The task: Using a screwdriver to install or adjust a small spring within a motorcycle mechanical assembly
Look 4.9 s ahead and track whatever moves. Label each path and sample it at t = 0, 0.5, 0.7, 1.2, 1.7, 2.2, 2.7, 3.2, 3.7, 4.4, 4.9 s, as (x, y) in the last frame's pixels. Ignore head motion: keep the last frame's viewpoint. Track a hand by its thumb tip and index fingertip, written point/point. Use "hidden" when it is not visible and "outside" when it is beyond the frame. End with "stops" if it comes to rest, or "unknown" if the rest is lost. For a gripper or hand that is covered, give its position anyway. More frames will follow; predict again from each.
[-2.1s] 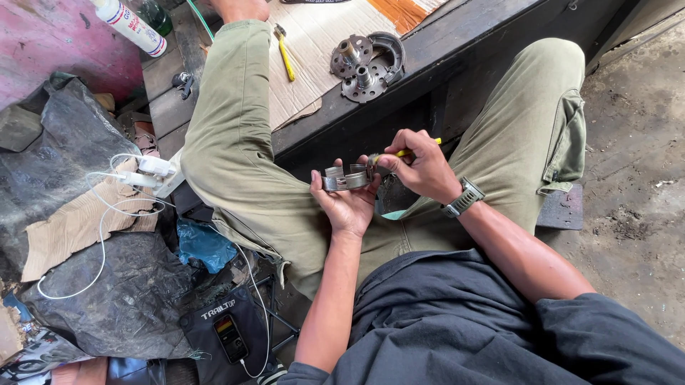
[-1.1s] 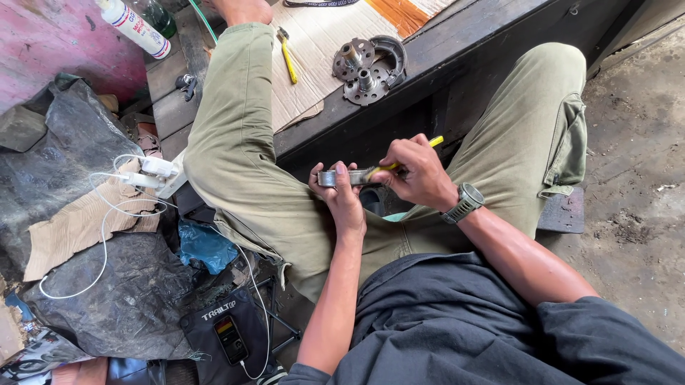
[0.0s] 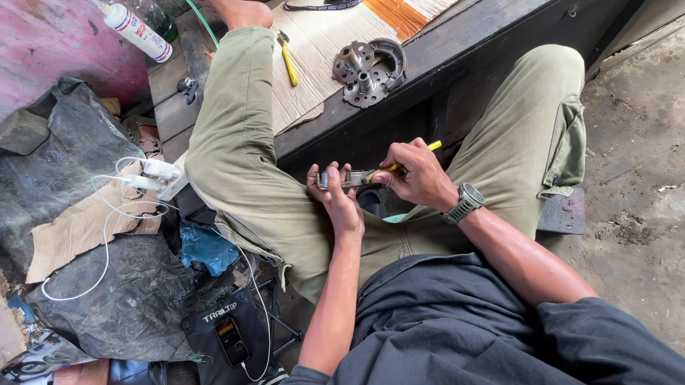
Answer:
left hand: (330, 171)/(316, 169) (323, 177)/(318, 165) (331, 176)/(314, 166) (334, 174)/(315, 165) (333, 173)/(315, 165) (341, 171)/(317, 164) (333, 172)/(314, 164) (344, 170)/(318, 164) (341, 169)/(316, 165) (343, 170)/(316, 164) (332, 172)/(312, 167)

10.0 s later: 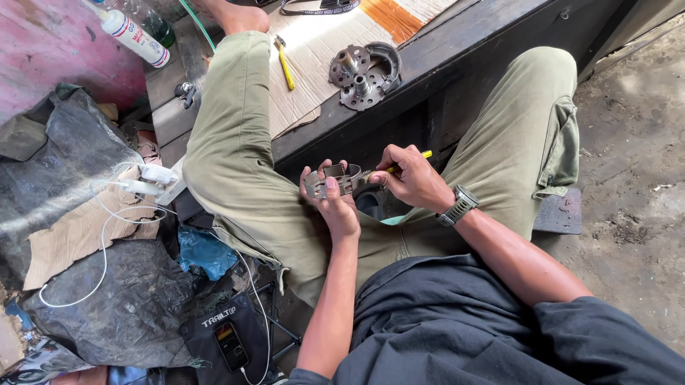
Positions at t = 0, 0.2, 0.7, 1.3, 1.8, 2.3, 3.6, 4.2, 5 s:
left hand: (329, 181)/(306, 171) (331, 179)/(308, 169) (326, 181)/(305, 171) (326, 181)/(306, 171) (323, 182)/(306, 172) (310, 182)/(321, 165) (320, 176)/(321, 163) (318, 176)/(325, 163) (320, 170)/(330, 167)
right hand: (370, 179)/(380, 171) (366, 183)/(377, 173) (370, 177)/(381, 169) (363, 183)/(374, 174) (368, 178)/(379, 169) (378, 163)/(385, 160) (365, 188)/(374, 177) stops

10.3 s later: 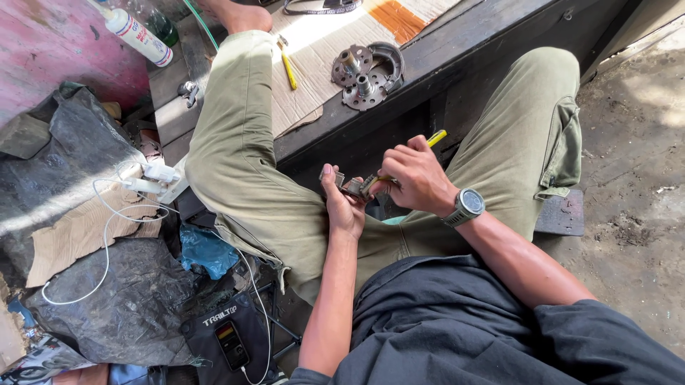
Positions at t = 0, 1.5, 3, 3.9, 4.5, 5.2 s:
curved metal clutch part: (350, 185) (344, 181) (343, 179) (345, 177) (343, 177) (337, 175)
left hand: (324, 166)/(337, 167) (333, 167)/(328, 165) (331, 169)/(324, 162) (329, 169)/(323, 162) (331, 169)/(319, 162) (343, 168)/(319, 160)

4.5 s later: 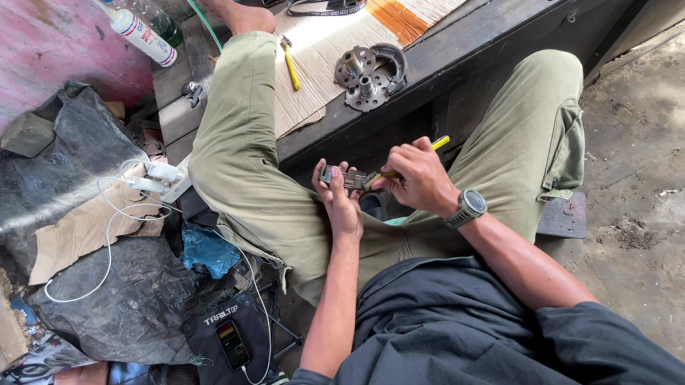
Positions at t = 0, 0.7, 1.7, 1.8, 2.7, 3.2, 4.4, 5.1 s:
left hand: (333, 169)/(322, 162) (345, 168)/(322, 161) (349, 168)/(322, 160) (351, 167)/(323, 159) (347, 168)/(323, 162) (346, 167)/(322, 161) (337, 168)/(315, 164) (338, 170)/(318, 165)

